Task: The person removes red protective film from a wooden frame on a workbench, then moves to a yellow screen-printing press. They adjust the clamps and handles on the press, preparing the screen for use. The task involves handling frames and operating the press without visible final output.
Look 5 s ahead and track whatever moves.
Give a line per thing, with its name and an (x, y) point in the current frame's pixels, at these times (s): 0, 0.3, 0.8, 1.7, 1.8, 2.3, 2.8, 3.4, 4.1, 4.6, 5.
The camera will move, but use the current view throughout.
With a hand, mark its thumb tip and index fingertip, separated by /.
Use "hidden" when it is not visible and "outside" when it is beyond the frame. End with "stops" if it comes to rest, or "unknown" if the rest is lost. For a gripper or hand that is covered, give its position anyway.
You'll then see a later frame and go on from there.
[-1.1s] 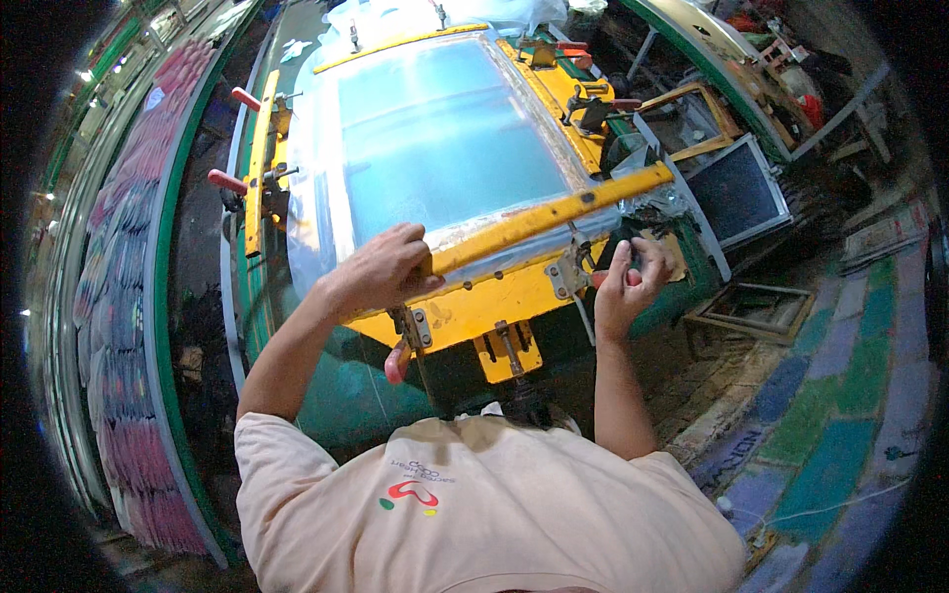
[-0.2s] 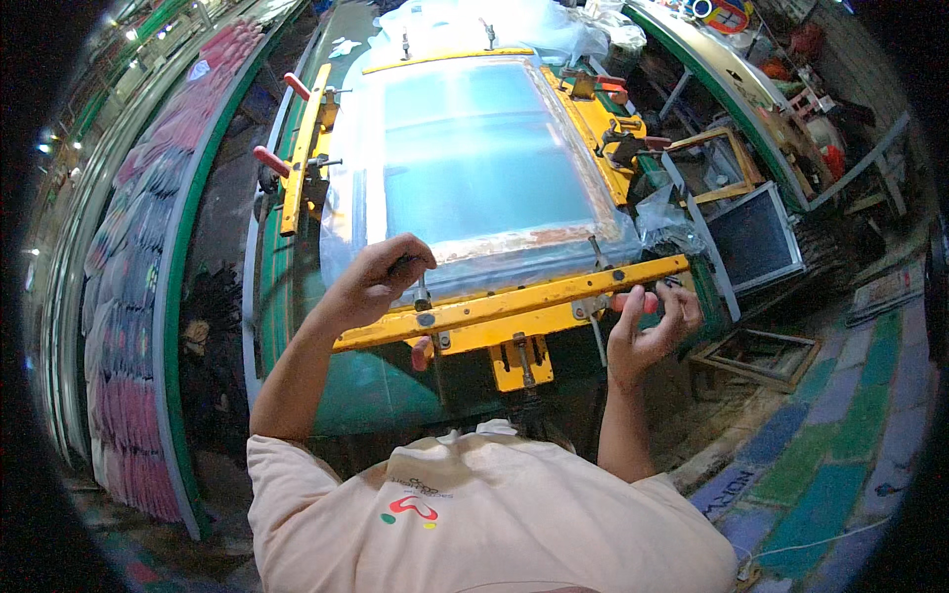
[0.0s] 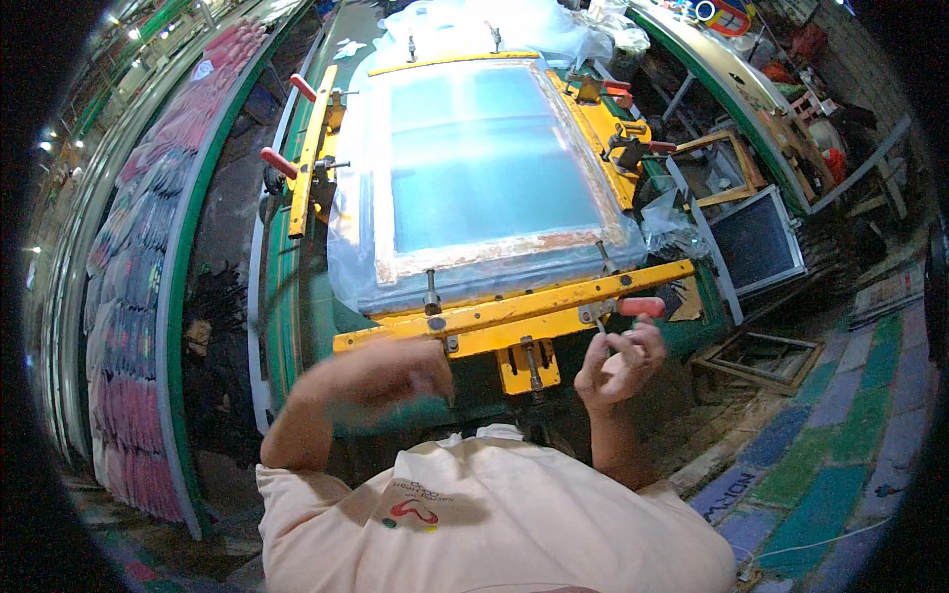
left hand: (431, 383)/(440, 377) (518, 428)/(531, 415) (522, 332)/(524, 314) (457, 433)/(471, 409) (459, 431)/(471, 409) (520, 451)/(532, 434) (650, 442)/(657, 423) (724, 374)/(727, 357) (732, 286)/(727, 272) (743, 269)/(735, 257) (743, 261)/(732, 253)
right hand: (605, 335)/(612, 332) (557, 343)/(562, 336) (557, 351)/(560, 344) (504, 348)/(509, 342) (500, 354)/(506, 348) (583, 393)/(587, 388) (720, 383)/(722, 382) (738, 328)/(739, 330) (720, 283)/(717, 282) (730, 268)/(726, 263) (736, 243)/(732, 242)

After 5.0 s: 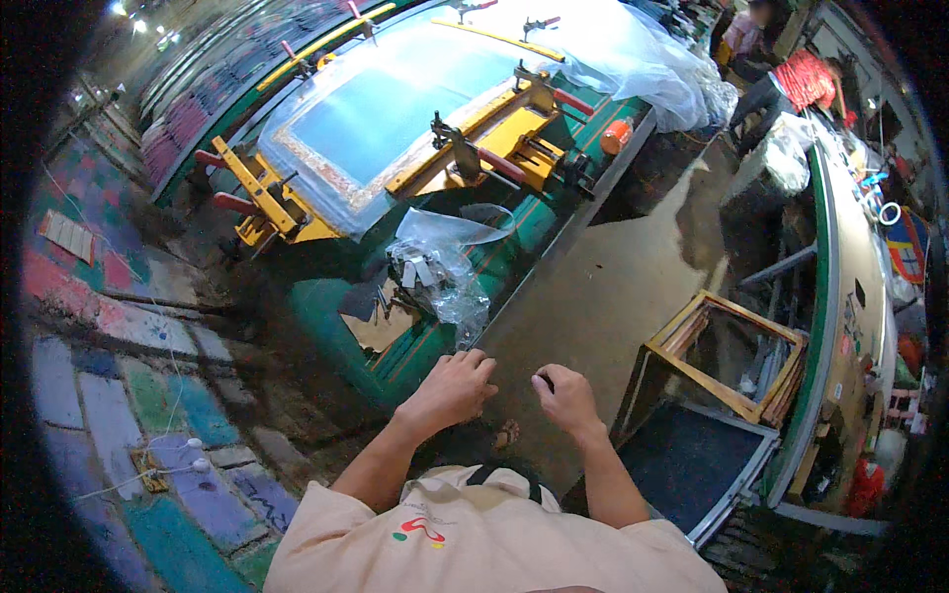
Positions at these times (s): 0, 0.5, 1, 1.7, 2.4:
left hand: (492, 392)/(490, 367) (484, 333)/(479, 317) (515, 199)/(513, 182) (516, 171)/(509, 152) (473, 185)/(498, 191)
right hand: (535, 378)/(540, 376) (539, 301)/(542, 299) (573, 164)/(578, 159) (559, 151)/(561, 154) (485, 182)/(478, 174)

